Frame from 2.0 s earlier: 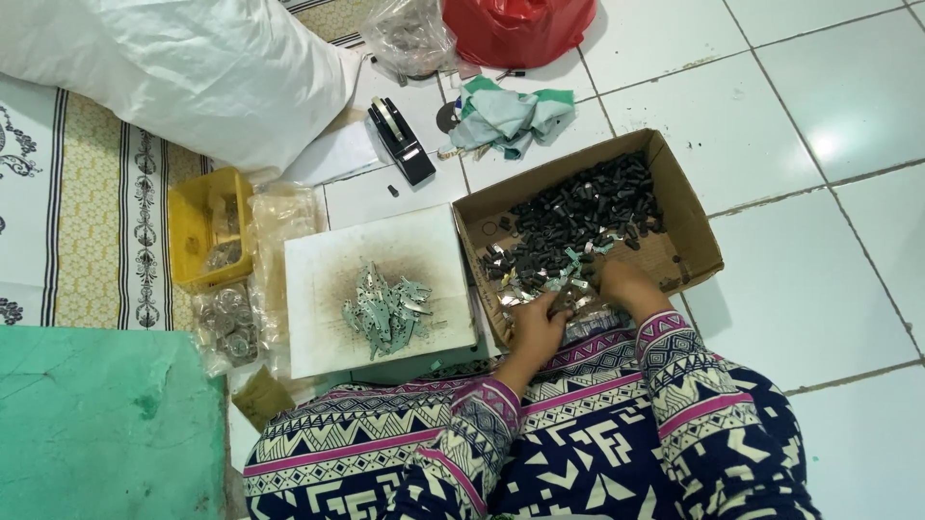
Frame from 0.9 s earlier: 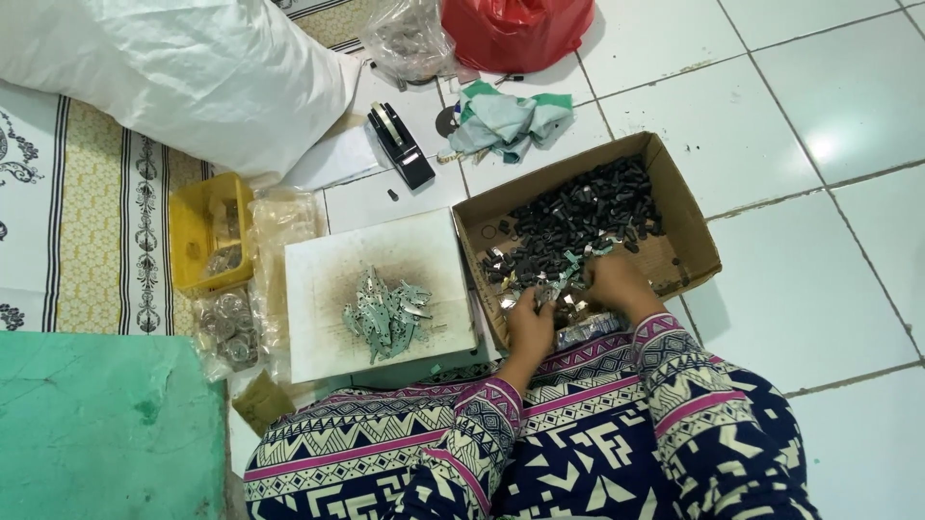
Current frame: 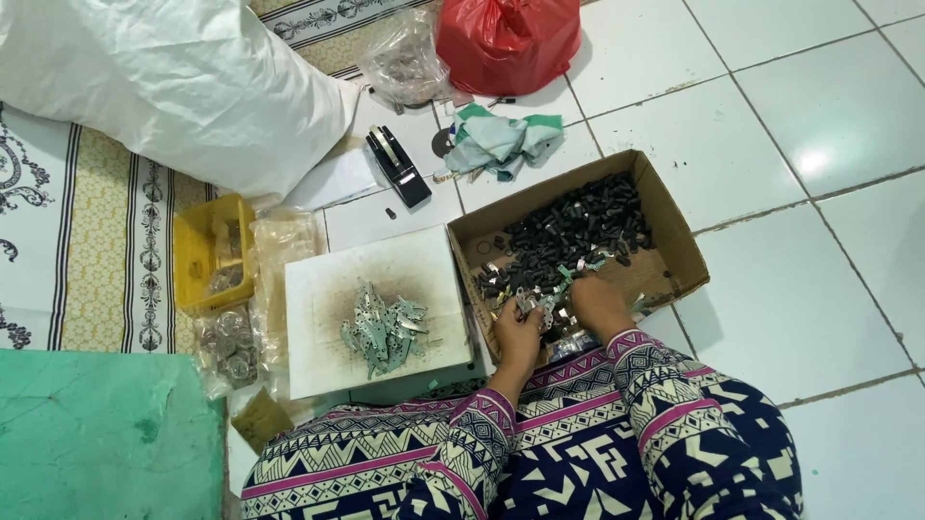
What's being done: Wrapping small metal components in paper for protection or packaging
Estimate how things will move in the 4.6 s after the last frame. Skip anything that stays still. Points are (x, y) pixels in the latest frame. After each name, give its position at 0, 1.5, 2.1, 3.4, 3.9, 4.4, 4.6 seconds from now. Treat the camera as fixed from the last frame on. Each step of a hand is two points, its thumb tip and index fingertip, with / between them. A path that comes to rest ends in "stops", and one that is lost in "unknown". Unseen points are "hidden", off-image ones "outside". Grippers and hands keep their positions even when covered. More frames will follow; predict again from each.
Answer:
handful of flat silver metal pieces: (529, 302) (524, 298) (473, 308) hidden hidden hidden hidden
left hand: (539, 308)/(529, 297) (534, 303)/(522, 294) (475, 317)/(461, 301) (562, 377)/(565, 362) (572, 385)/(578, 362) stops
right hand: (581, 304)/(583, 300) (562, 295)/(559, 277) (489, 320)/(494, 306) (608, 370)/(594, 342) (608, 345)/(610, 331) (642, 278)/(642, 283) (636, 280)/(636, 279)

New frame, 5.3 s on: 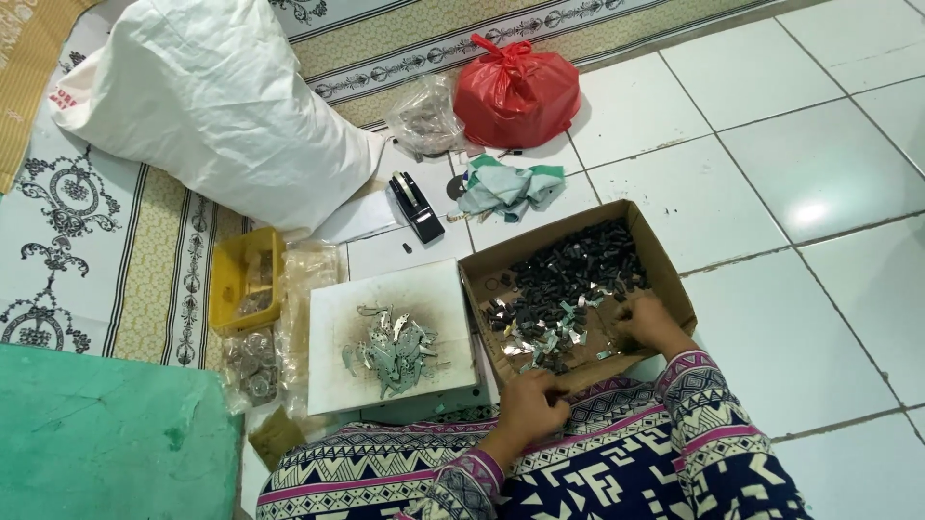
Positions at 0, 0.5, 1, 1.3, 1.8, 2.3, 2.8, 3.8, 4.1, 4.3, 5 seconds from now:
handful of flat silver metal pieces: hidden (564, 332) (564, 352) (567, 350) (556, 347) (552, 344) (555, 348) (552, 349) (552, 347) (552, 347) (535, 337)
left hand: (562, 401)/(562, 390) (567, 341)/(560, 336) (569, 361)/(562, 348) (568, 357)/(564, 342) (552, 341)/(551, 330) (548, 334)/(544, 326) (558, 343)/(547, 335) (554, 339)/(544, 334) (552, 339)/(543, 334) (550, 339)/(543, 334) (531, 331)/(520, 319)
right hand: (623, 328)/(621, 322) (572, 323)/(573, 316) (561, 351)/(558, 336) (569, 332)/(567, 327) (626, 324)/(628, 329) (583, 334)/(582, 322) (572, 329)/(578, 318) (619, 343)/(622, 339) (622, 342)/(626, 339) (621, 343)/(624, 342) (543, 334)/(547, 308)

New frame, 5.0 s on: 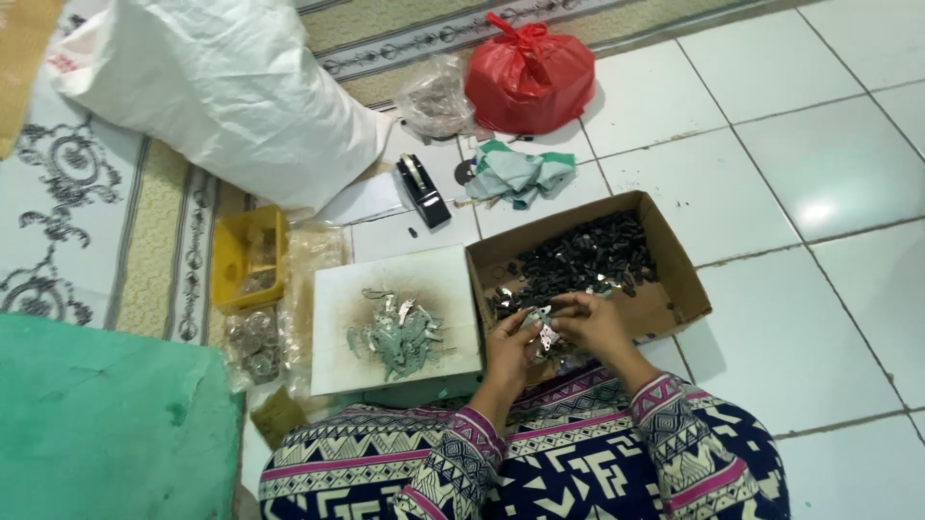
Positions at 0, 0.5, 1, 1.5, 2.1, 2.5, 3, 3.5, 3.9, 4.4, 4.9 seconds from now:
handful of flat silver metal pieces: (543, 328) (439, 324) (387, 321) hidden hidden hidden hidden hidden hidden hidden hidden
small translucent plastic bag: hidden hidden hidden hidden (290, 304) (292, 294) (275, 333) (352, 381) (452, 383) (454, 419) (470, 409)
left hand: (540, 322)/(529, 310) (437, 329)/(431, 319) (368, 334)/(367, 319) (300, 349)/(294, 337) (299, 332)/(287, 325) (290, 318)/(293, 320) (283, 350)/(297, 359) (360, 394)/(373, 384) (428, 405)/(429, 393) (460, 424)/(443, 391) (458, 420)/(444, 391)
right hand: (552, 326)/(556, 300) (450, 333)/(458, 316) (417, 327)/(406, 313) (357, 346)/(345, 342) (297, 332)/(292, 326) (307, 335)/(309, 338) (292, 391)/(262, 384) (370, 442)/(346, 439) (501, 368)/(496, 358) (472, 433)/(471, 431) (471, 426)/(473, 380)

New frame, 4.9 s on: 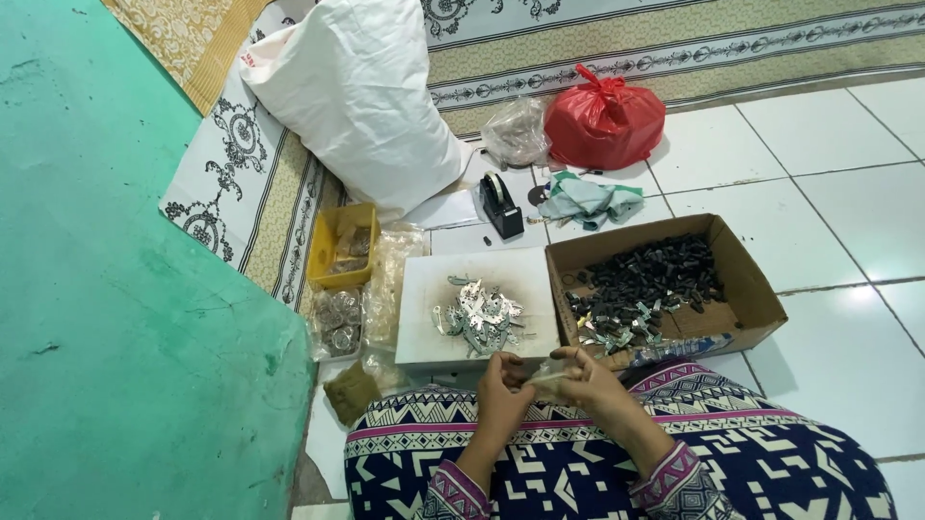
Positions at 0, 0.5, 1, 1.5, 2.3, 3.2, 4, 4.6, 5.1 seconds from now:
small translucent plastic bag: (546, 380) (548, 382) (527, 368) (413, 311) (405, 301) (454, 308) (469, 301) stops
flat silver metal plate: hidden hidden hidden hidden hidden hidden (504, 309) (489, 308) (473, 302)
left hand: (533, 390)/(521, 362) (553, 397)/(543, 369) (525, 393)/(527, 405) (401, 329)/(407, 307) (398, 321)/(400, 297) (454, 321)/(456, 304) (463, 321)/(465, 304) (472, 317)/(467, 298) (468, 313)/(458, 289)
right hand: (552, 390)/(549, 355) (566, 390)/(561, 336) (533, 359)/(532, 319) (451, 342)/(468, 294) (432, 318)/(459, 283) (493, 294)/(499, 263) (508, 316)/(505, 308) (486, 304)/(488, 296) (470, 310)/(469, 302)

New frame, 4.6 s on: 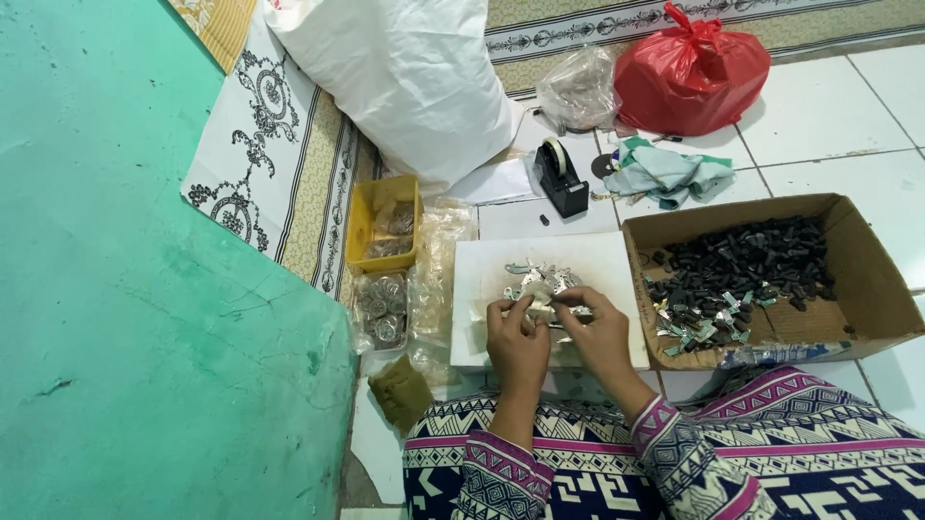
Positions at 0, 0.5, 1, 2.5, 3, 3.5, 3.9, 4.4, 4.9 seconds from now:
small translucent plastic bag: (535, 300) (532, 306) (534, 298) (498, 303) (489, 302) (512, 301) stops
flat silver metal plate: (558, 312) (540, 305) (537, 305) hidden hidden hidden hidden hidden hidden
flat silver metal plate: hidden hidden hidden (568, 308) (569, 302) (576, 282) (540, 299) (521, 305) hidden
left hand: (537, 321)/(531, 299) (536, 320)/(526, 292) (530, 316)/(527, 292) (491, 323)/(486, 288) (482, 319)/(478, 288) (513, 313)/(502, 284) (517, 313)/(503, 280) (528, 317)/(513, 280) (508, 313)/(471, 290)
right hand: (554, 307)/(556, 298) (536, 315)/(535, 304) (547, 315)/(546, 304) (574, 326)/(565, 303) (582, 309)/(578, 299) (592, 290)/(590, 279) (560, 305)/(556, 296) (528, 305)/(523, 295) (529, 299)/(524, 280)

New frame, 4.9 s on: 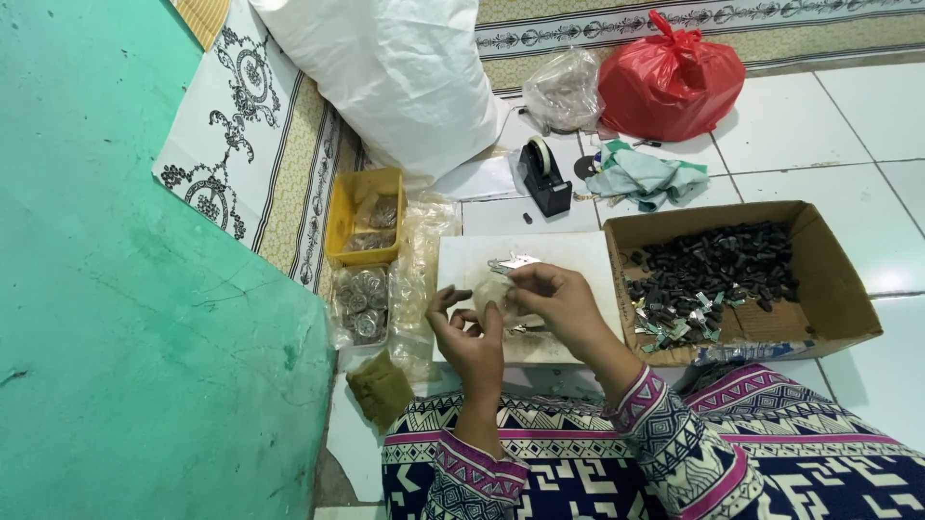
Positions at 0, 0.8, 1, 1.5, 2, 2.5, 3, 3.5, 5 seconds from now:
flat silver metal plate: hidden (557, 318) (554, 316) (550, 297) (554, 274) (512, 304) hidden hidden hidden
left hand: (488, 309)/(453, 285) (481, 314)/(465, 291) (485, 317)/(468, 294) (480, 310)/(459, 290) (484, 309)/(461, 289) (502, 311)/(489, 291) (491, 311)/(479, 294) (486, 310)/(469, 293) (486, 304)/(466, 286)
right hand: (510, 295)/(505, 276) (557, 327)/(554, 310) (552, 326)/(553, 312) (560, 311)/(561, 301) (575, 282)/(571, 275) (517, 307)/(519, 303) (505, 308)/(499, 303) (523, 334)/(524, 286) (535, 277)/(537, 263)

